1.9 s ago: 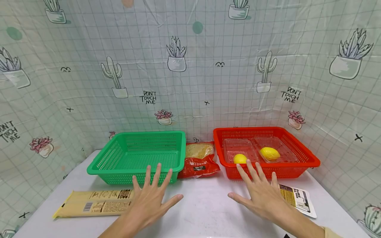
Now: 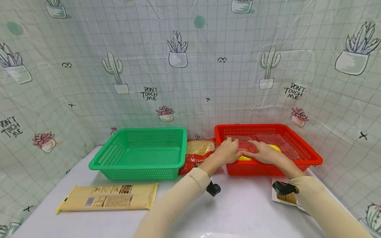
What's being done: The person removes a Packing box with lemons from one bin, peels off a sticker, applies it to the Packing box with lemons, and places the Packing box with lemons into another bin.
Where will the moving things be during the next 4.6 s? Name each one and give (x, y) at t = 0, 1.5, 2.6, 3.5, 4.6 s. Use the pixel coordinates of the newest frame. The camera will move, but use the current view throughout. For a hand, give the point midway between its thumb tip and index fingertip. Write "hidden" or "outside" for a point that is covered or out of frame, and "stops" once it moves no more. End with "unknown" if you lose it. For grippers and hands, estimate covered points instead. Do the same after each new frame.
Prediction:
clear plastic box with lemon: (243, 148) (244, 146) (244, 139) (232, 143) (218, 152)
left hand: (240, 146) (241, 146) (237, 130) (220, 134) (202, 146)
right hand: (245, 147) (246, 145) (251, 132) (250, 126) (237, 139)

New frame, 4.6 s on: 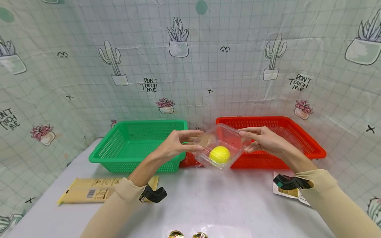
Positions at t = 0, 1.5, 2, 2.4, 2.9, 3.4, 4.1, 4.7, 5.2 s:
clear plastic box with lemon: (220, 147) (205, 173) (201, 184) (197, 185) (191, 186) (188, 186) stops
left hand: (203, 140) (181, 159) (178, 168) (174, 173) (169, 171) (168, 171) (168, 170) (174, 181) (186, 232)
right hand: (240, 133) (231, 164) (226, 177) (222, 179) (215, 178) (213, 178) (212, 178) (207, 206) (202, 230)

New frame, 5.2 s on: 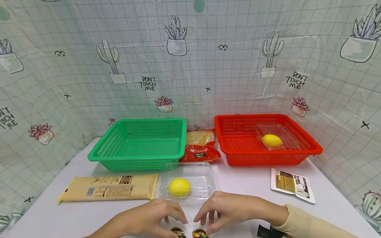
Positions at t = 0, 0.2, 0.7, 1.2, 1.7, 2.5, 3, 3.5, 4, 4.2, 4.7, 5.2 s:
round black and gold sticker: (201, 233) (201, 233) (200, 228) (199, 228) (201, 229) (202, 227) (204, 215) (204, 201) (198, 191) (196, 187) (192, 180) (189, 176)
left hand: (186, 228) (187, 237) (186, 230) (188, 231) (187, 231) (187, 232) (187, 229) (191, 207) (192, 189) (191, 187) (187, 181) (184, 177)
right hand: (201, 225) (200, 226) (200, 226) (199, 226) (200, 223) (203, 214) (207, 204) (204, 194) (196, 186) (194, 184) (195, 177) (195, 176)

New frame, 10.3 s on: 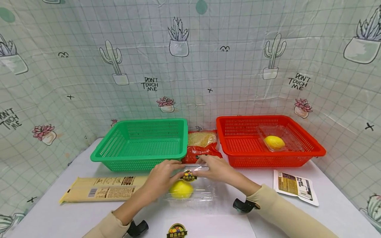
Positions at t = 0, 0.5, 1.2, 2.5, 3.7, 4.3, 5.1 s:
left hand: (187, 169) (187, 171) (187, 171) (188, 171) (185, 171) (170, 171) (170, 170)
right hand: (196, 169) (196, 171) (195, 169) (194, 170) (197, 169) (211, 172) (210, 178)

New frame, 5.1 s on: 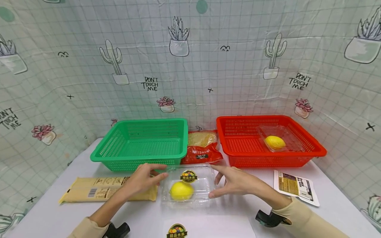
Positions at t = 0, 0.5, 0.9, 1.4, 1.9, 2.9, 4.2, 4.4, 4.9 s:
clear plastic box with lemon: (189, 184) (191, 184) (193, 179) (188, 159) (181, 147) (166, 137) (166, 138) stops
round black and gold sticker: (189, 177) (191, 176) (192, 171) (188, 151) (179, 136) (163, 127) (164, 134) (164, 136) (164, 138)
left hand: (170, 170) (171, 170) (169, 165) (164, 147) (158, 138) (148, 133) (155, 142) (155, 145) (156, 148)
right hand: (210, 178) (214, 178) (217, 172) (214, 155) (205, 136) (184, 119) (180, 125) stops

